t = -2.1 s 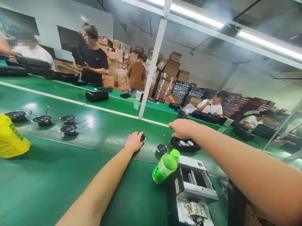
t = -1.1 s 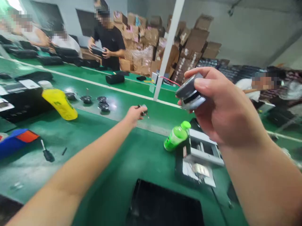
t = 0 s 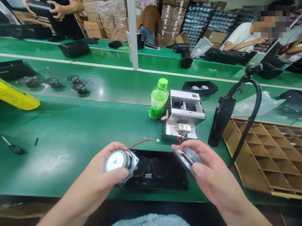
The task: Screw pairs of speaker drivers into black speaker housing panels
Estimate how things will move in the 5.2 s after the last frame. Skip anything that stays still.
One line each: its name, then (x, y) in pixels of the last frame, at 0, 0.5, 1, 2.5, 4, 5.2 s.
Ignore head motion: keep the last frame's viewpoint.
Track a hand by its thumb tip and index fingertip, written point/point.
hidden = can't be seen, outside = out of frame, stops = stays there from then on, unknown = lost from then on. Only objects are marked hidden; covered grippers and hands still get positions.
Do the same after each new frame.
silver speaker driver with red wire: (120, 165) (140, 170) (143, 170) (142, 166) stops
silver speaker driver with red wire: (188, 160) (187, 167) (184, 166) (159, 172) stops
left hand: (130, 172)/(126, 153) (137, 177)/(149, 167) (129, 174)/(140, 169) (135, 167)/(141, 171) (130, 167)/(144, 171) (136, 173)/(144, 174)
right hand: (190, 162)/(181, 148) (188, 175)/(188, 153) (185, 172)/(186, 152) (165, 180)/(155, 168) (166, 182)/(155, 164) (164, 180)/(157, 167)

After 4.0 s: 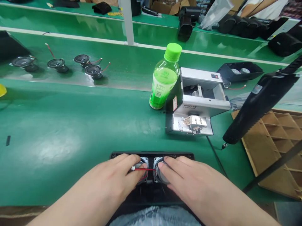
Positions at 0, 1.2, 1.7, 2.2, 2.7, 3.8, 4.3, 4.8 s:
silver speaker driver with red wire: (141, 169) (141, 170) (138, 172) (140, 160) hidden hidden hidden hidden
silver speaker driver with red wire: (162, 171) (163, 170) (164, 170) (167, 162) stops
black electric screwdriver: (257, 107) (257, 107) (257, 107) (253, 108) outside hidden hidden hidden
left hand: (127, 173)/(144, 174) (136, 177)/(145, 179) (131, 177)/(145, 172) (124, 173)/(145, 146) (167, 167)/(172, 159) (166, 167)/(169, 158) (161, 173)/(170, 162) (160, 171)/(170, 161)
right hand: (171, 185)/(158, 166) (169, 183)/(160, 169) (180, 186)/(172, 169) (227, 119)/(230, 106) outside unknown

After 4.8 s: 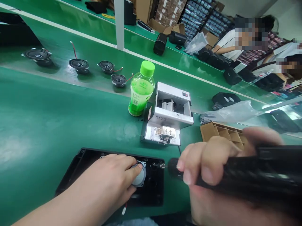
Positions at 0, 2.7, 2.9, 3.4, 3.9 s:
black electric screwdriver: hidden hidden (250, 127) (270, 141) hidden
left hand: (127, 183)/(140, 172) (131, 186)/(140, 174) (130, 187)/(139, 169) (125, 182)/(136, 166) (137, 184)/(142, 170)

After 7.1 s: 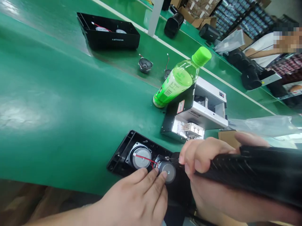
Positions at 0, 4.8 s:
left hand: (162, 201)/(167, 189) (147, 162)/(153, 160)

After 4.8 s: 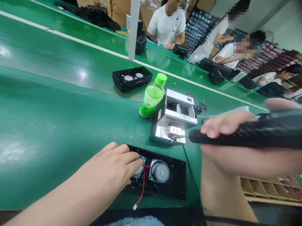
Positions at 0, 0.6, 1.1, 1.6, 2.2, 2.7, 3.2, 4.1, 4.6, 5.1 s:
black electric screwdriver: hidden (237, 122) (247, 139) (237, 123) (242, 115) (242, 98) (231, 152) (201, 137) (202, 144) (234, 132)

